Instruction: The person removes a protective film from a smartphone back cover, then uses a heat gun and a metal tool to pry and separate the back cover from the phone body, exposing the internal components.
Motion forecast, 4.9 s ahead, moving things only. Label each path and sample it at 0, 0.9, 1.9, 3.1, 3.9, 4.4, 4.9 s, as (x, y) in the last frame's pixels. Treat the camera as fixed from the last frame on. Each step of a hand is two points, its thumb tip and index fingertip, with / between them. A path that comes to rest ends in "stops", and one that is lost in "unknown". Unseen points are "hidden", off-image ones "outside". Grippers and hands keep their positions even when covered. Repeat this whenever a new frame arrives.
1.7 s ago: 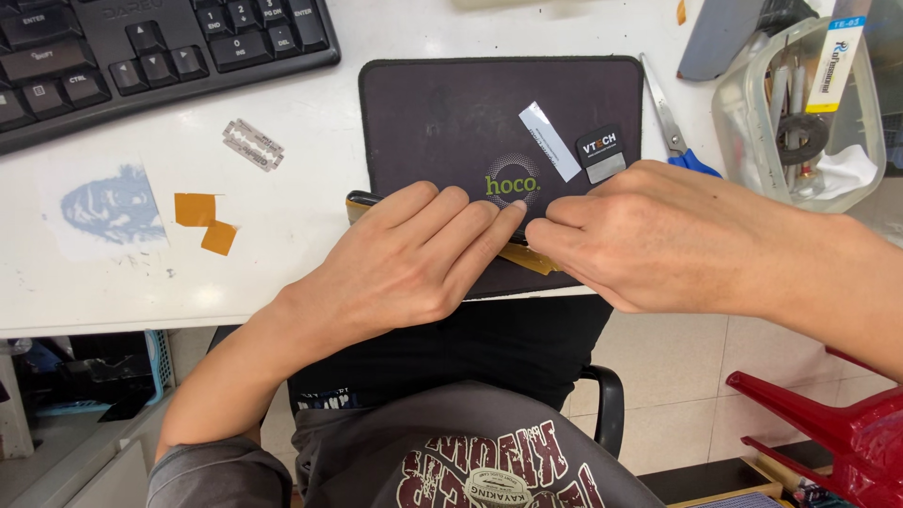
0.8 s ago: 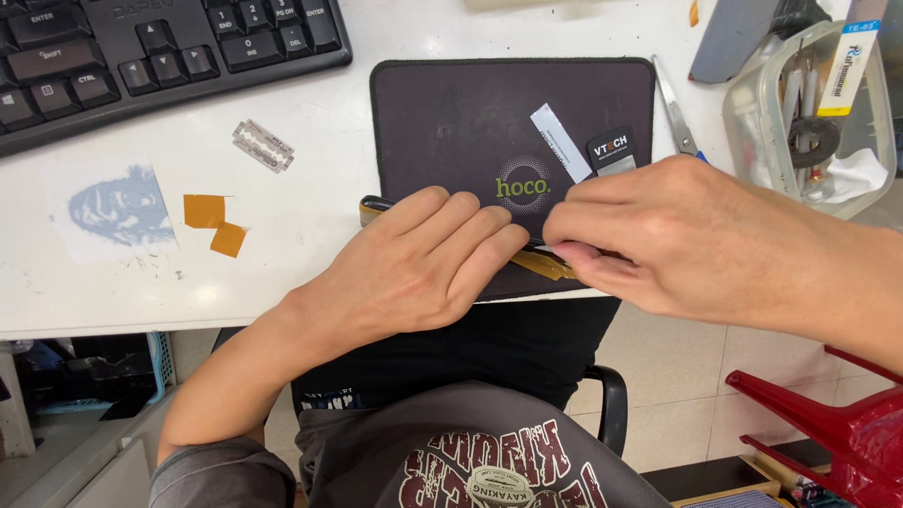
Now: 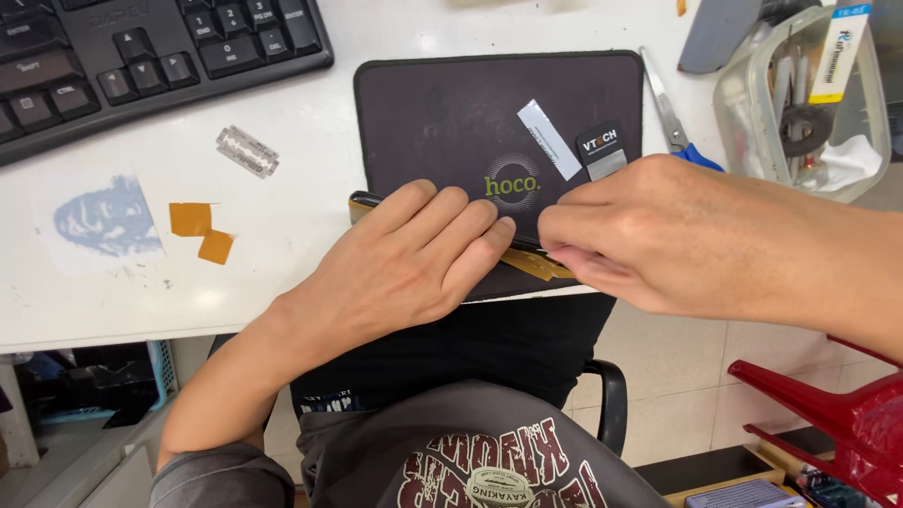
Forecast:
black smartphone body: (460, 223) (464, 221) (456, 224) (475, 229) (492, 237) stops
black phone back cover: (457, 243) (462, 243) (460, 243) (475, 249) (489, 257) stops
white printed pry card: hidden hidden hidden (572, 256) (594, 262) (588, 268) (598, 283)
left hand: (474, 245)/(496, 213) (474, 246)/(503, 205) (492, 265)/(505, 239) (481, 266)/(496, 225) (489, 270)/(505, 229) stops
right hand: (562, 269)/(590, 258) (566, 262)/(578, 248) (557, 269)/(577, 247) (614, 287)/(584, 263) (605, 268)/(611, 256) (598, 263)/(604, 260) (593, 266)/(601, 264)

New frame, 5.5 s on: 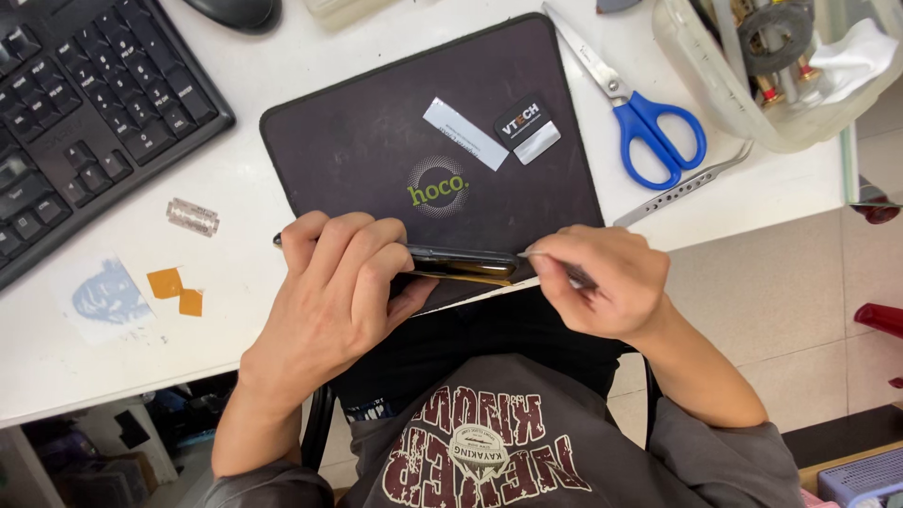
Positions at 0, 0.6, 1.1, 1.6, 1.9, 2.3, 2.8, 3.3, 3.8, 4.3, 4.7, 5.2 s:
black smartphone body: (412, 254) (395, 264) (402, 256) (414, 260) (430, 251) (429, 258) (428, 245) (425, 243) (423, 246) (456, 262) (449, 256) (467, 236)
black phone back cover: (411, 274) (388, 293) (400, 295) (412, 296) (424, 291) (429, 261) (428, 240) (424, 235) (423, 235) (421, 231) (437, 209) (445, 194)
white printed pry card: (536, 260) (525, 311) (526, 323) (533, 319) (557, 322) (557, 269) (540, 248) (526, 252) (504, 263) (520, 257) (532, 252) (540, 228)
long amber film strip: (444, 277) (405, 288) (411, 282) (421, 288) (427, 279) (433, 245) (436, 225) (435, 220) (438, 211) (452, 199) (467, 185) (477, 172)
left hand: (428, 279)/(400, 248) (429, 293)/(337, 261) (446, 310)/(352, 245) (453, 318)/(371, 251) (462, 317)/(390, 246) (457, 296)/(404, 207) (460, 279)/(413, 198) (460, 271)/(411, 193) (456, 267)/(426, 209) (412, 250)/(422, 198) (437, 245)/(424, 201) (448, 233)/(434, 164)
right hand: (534, 246)/(537, 247) (525, 307)/(551, 285) (523, 315)/(541, 292) (528, 313)/(547, 290) (529, 290)/(538, 273) (537, 255)/(531, 242) (526, 229)/(535, 189) (529, 246)/(516, 233) (507, 256)/(521, 215) (512, 241)/(511, 207) (518, 239)/(521, 220) (518, 210)/(529, 201)

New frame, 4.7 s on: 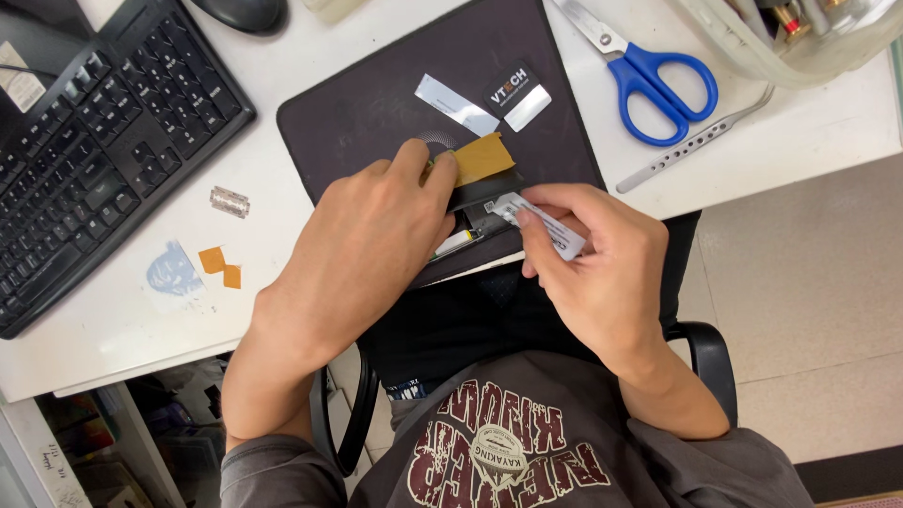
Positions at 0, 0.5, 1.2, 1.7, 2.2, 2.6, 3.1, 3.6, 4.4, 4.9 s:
black smartphone body: (457, 231) (478, 213) (463, 224) (469, 219) (444, 220) (433, 219) (432, 221) (416, 201) stops
black phone back cover: (444, 186) (455, 173) (470, 160) (466, 169) (444, 215) (433, 216) (430, 220) (418, 210) (411, 219) (414, 219)
white printed pry card: (540, 226) (548, 203) (533, 196) (536, 196) (568, 188) (584, 193) (572, 179) (548, 131) (566, 136) (566, 136)
long amber film strip: (473, 162) (484, 150) (489, 148) (485, 148) (476, 181) (448, 197) (451, 196) (448, 188) (458, 199) (449, 221)
left hand: (447, 221)/(431, 179) (459, 211)/(443, 144) (480, 179)/(437, 182) (448, 189)/(443, 161) (496, 247)/(449, 139) (479, 265)/(412, 168) (480, 265)/(426, 167) (462, 252)/(425, 154) (462, 240)/(422, 156) (450, 234)/(430, 161)
right hand: (525, 213)/(528, 195) (528, 186)/(538, 175) (524, 181)/(538, 175) (525, 178)/(539, 172) (547, 176)/(550, 164) (555, 177)/(556, 163) (545, 164)/(552, 160) (524, 155)/(521, 107) (488, 217)/(488, 199) (450, 267)/(459, 247)

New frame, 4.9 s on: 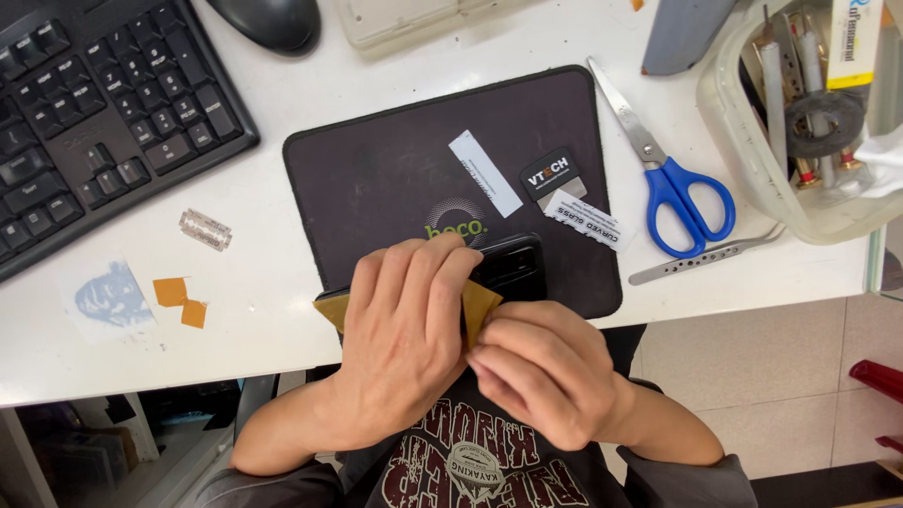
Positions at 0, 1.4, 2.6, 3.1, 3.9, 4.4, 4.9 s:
black smartphone body: (444, 278) (465, 285) (474, 285) (472, 284) (476, 273) (466, 274) (522, 316)
black phone back cover: (435, 296) (452, 305) (457, 310) (456, 308) (453, 307) (451, 303) (440, 321)
long amber film strip: (474, 305) (496, 299) (505, 311) (505, 310) (487, 304) (482, 287) (456, 287)
left hand: (465, 309)/(467, 244) (488, 304)/(479, 271) (498, 304)/(487, 275) (492, 310)/(490, 276) (491, 321)/(479, 268) (485, 352)/(473, 247) (423, 350)/(437, 259)
right hand: (470, 355)/(485, 339) (551, 289)/(566, 265) (545, 297)/(564, 287) (548, 298)/(567, 285) (548, 321)/(549, 303) (531, 290)/(537, 230) (571, 269)/(559, 231)

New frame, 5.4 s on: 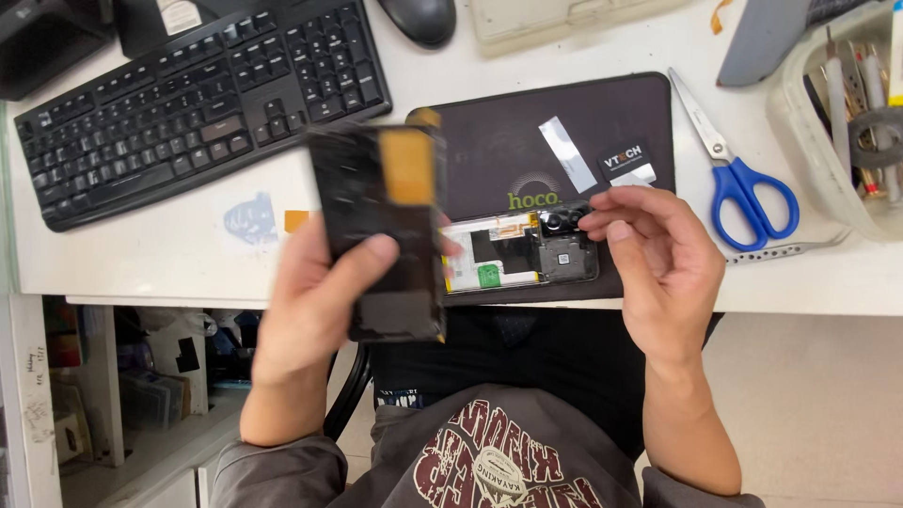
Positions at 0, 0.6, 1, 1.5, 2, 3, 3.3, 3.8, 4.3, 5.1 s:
black phone back cover: (378, 233) (504, 295) (523, 313) (523, 342) (521, 355) (555, 358) (555, 361) (557, 369) (567, 372) (573, 347)
long amber film strip: (406, 167) (546, 259) (550, 300) (509, 338) (503, 352) (533, 382) (533, 386) (535, 396) (542, 406) (536, 412)
left hand: (387, 238)/(419, 204) (501, 310)/(512, 272) (529, 404)/(502, 292) (493, 325)/(510, 310) (517, 302)/(507, 270) (507, 382)/(529, 390) (511, 389)/(528, 400) (512, 397)/(521, 402) (504, 419)/(519, 424) (483, 471)/(501, 463)
right hand: (607, 224)/(608, 191) (548, 307)/(553, 278) (528, 342)/(562, 319) (568, 311)/(595, 257) (563, 319)/(559, 278) (602, 282)/(596, 268) (598, 281)/(590, 268) (604, 282)/(599, 280) (618, 277)/(611, 279) (631, 251)/(621, 249)

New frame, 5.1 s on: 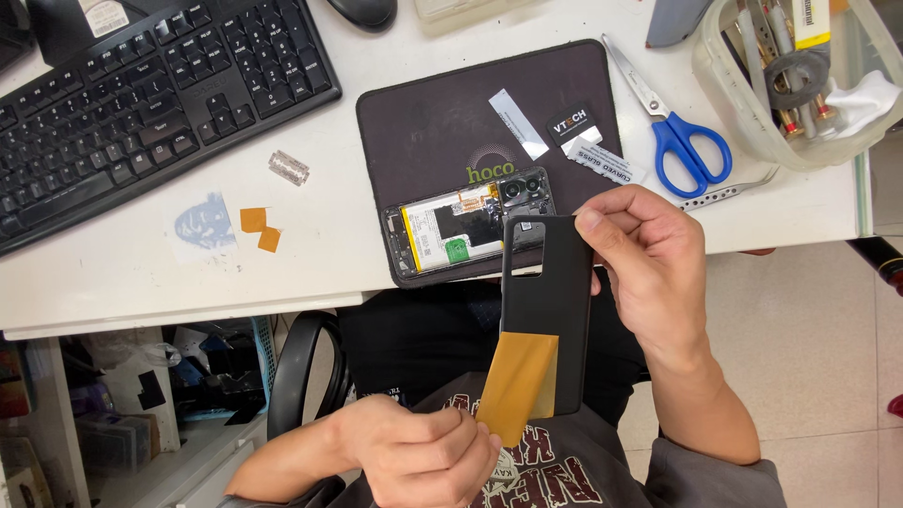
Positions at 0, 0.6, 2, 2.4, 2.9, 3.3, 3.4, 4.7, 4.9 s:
black phone back cover: (546, 316) (560, 307) (483, 314) (490, 322) (492, 326) (492, 323) (492, 323) (488, 325) (482, 306)
long amber film strip: (518, 384) (517, 388) (439, 320) (446, 328) (450, 337) (444, 329) (443, 329) (470, 315) (468, 298)
left hand: (472, 449)/(489, 440) (460, 425)/(475, 441) (414, 332)/(407, 303) (425, 346)/(415, 308) (431, 356)/(421, 313) (427, 343)/(414, 306) (425, 340)/(414, 306) (449, 324)/(445, 287) (448, 306)/(440, 272)
right hand: (589, 215)/(579, 215) (618, 208)/(610, 212) (551, 320)/(557, 283) (556, 324)/(554, 297) (560, 330)/(563, 306) (574, 320)/(577, 307) (574, 321)/(576, 311) (518, 325)/(526, 303) (520, 314)/(522, 289)

